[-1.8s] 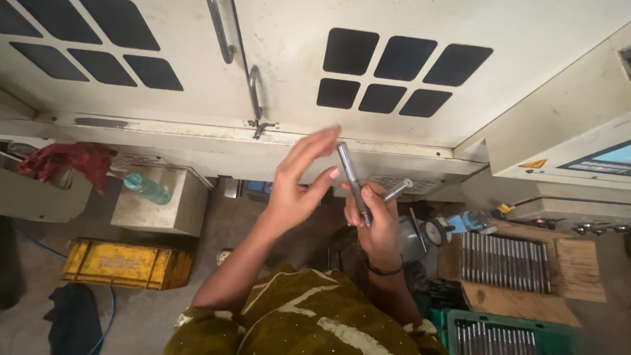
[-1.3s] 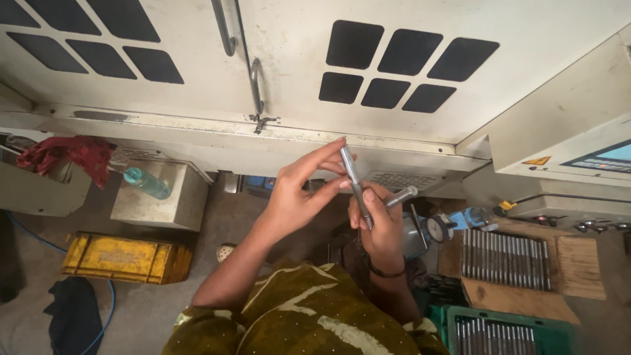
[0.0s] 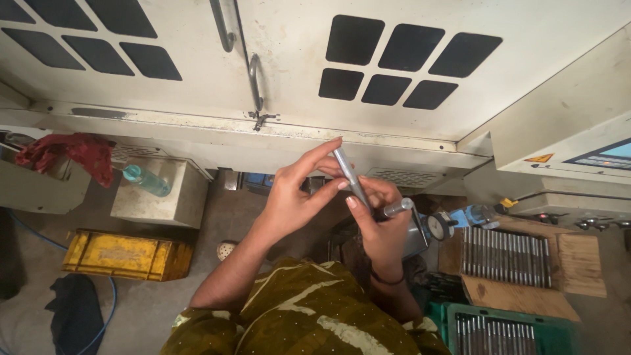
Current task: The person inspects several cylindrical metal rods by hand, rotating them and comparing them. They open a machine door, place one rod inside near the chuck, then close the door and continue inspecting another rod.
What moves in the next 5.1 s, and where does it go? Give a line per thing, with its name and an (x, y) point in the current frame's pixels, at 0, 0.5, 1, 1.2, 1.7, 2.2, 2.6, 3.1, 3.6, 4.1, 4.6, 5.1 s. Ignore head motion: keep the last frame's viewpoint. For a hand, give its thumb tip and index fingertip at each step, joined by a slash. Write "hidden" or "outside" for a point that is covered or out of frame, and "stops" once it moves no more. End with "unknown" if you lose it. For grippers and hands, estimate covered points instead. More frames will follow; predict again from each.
left hand: (342, 183)/(338, 137) (340, 182)/(338, 137) (341, 185)/(336, 139) (341, 185)/(336, 140) (338, 184)/(331, 141) (334, 186)/(330, 143) (332, 186)/(327, 144) (331, 187)/(325, 146) stops

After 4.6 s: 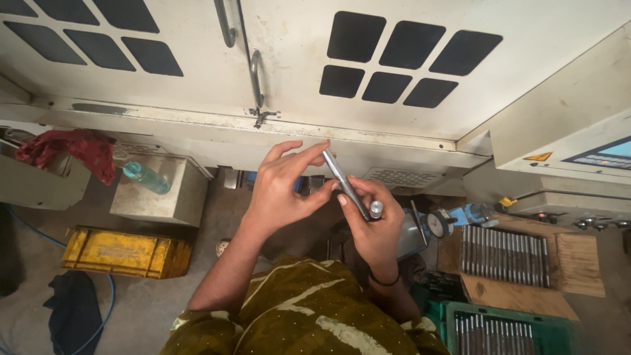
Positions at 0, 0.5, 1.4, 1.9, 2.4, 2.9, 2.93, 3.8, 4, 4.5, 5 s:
shiny metal rod: (376, 210) (373, 210) (369, 209) (370, 208) (386, 210) (382, 211) (381, 212) (380, 212) (380, 212) (387, 206) (386, 201)
left hand: (333, 184)/(328, 142) (329, 185)/(325, 144) (329, 180)/(325, 143) (329, 180)/(325, 142) (330, 179)/(336, 168) (339, 186)/(342, 177) (339, 185)/(342, 177) (332, 182)/(333, 180) (332, 182)/(331, 181) (327, 183)/(327, 182) (326, 184)/(324, 182)
right hand: (341, 197)/(351, 179) (341, 197)/(350, 179) (339, 196)/(349, 179) (341, 196)/(350, 180) (349, 195)/(368, 172) (348, 195)/(366, 172) (348, 195)/(366, 172) (350, 195)/(366, 172) (354, 191)/(363, 173) (363, 190)/(361, 176) (369, 187)/(360, 178)

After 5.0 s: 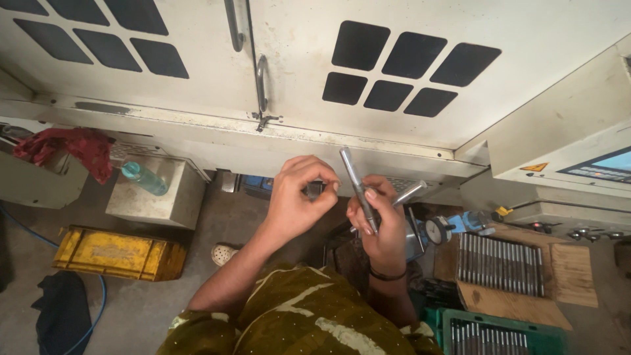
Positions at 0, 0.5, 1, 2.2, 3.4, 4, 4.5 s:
left hand: (331, 187)/(329, 185) (330, 186)/(329, 185) (329, 184)/(327, 183) (340, 184)/(339, 173) (341, 184)/(337, 142) (346, 185)/(339, 144) (341, 180)/(338, 148)

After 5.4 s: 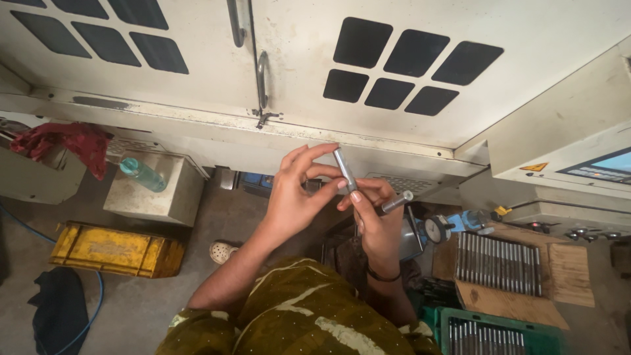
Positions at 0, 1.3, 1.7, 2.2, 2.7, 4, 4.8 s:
left hand: (343, 181)/(338, 147) (334, 184)/(331, 145) (329, 187)/(322, 151) (317, 175)/(317, 140) (341, 182)/(338, 141) (338, 183)/(333, 146) (311, 164)/(299, 130)

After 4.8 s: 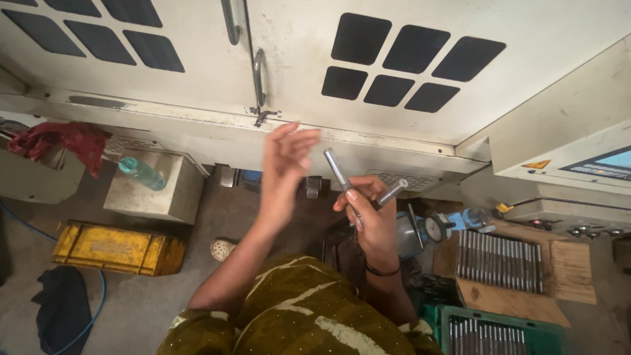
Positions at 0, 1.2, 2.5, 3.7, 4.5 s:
shiny metal rod: (345, 185) (353, 185) (376, 192) (341, 213) (311, 216)
shiny metal rod: (379, 203) (380, 196) (389, 236) (410, 242) (404, 237)
left hand: (308, 165)/(295, 130) (322, 170)/(320, 140) (373, 195)/(384, 194) (344, 217)/(349, 215) (310, 221)/(321, 220)
right hand: (352, 192)/(351, 183) (364, 185)/(354, 180) (388, 231)/(384, 227) (408, 236)/(413, 235) (400, 231)/(404, 229)

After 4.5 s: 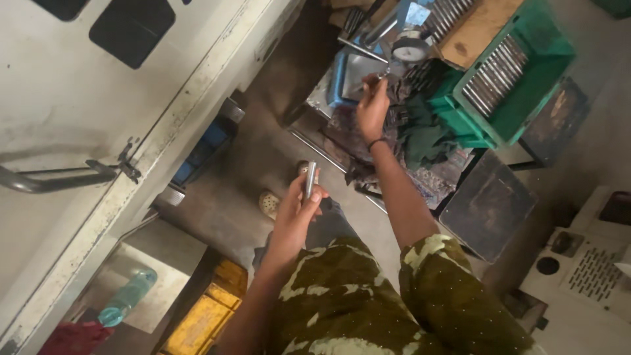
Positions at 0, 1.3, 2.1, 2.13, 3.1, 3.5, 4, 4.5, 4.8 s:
shiny metal rod: (309, 185) (298, 186) (279, 171) (276, 171) (264, 173) (283, 168) (287, 181) (280, 187) (286, 197)
shiny metal rod: (378, 81) (367, 86) (387, 104) (394, 97) (301, 172) (323, 175) (327, 163) (370, 110) (385, 92)
left hand: (318, 194)/(317, 173) (308, 191)/(308, 176) (290, 165)/(278, 160) (288, 167)/(275, 161) (239, 177)/(255, 157) (267, 161)/(280, 150) (306, 180)/(303, 169) (278, 169)/(283, 161) (281, 170)/(289, 179)
right hand: (368, 79)/(369, 74) (361, 76)/(365, 68) (378, 93)/(384, 90) (382, 83)/(390, 80) (295, 180)/(290, 173) (317, 184)/(315, 173) (336, 160)/(327, 155) (356, 102)/(363, 97) (377, 79)/(384, 72)

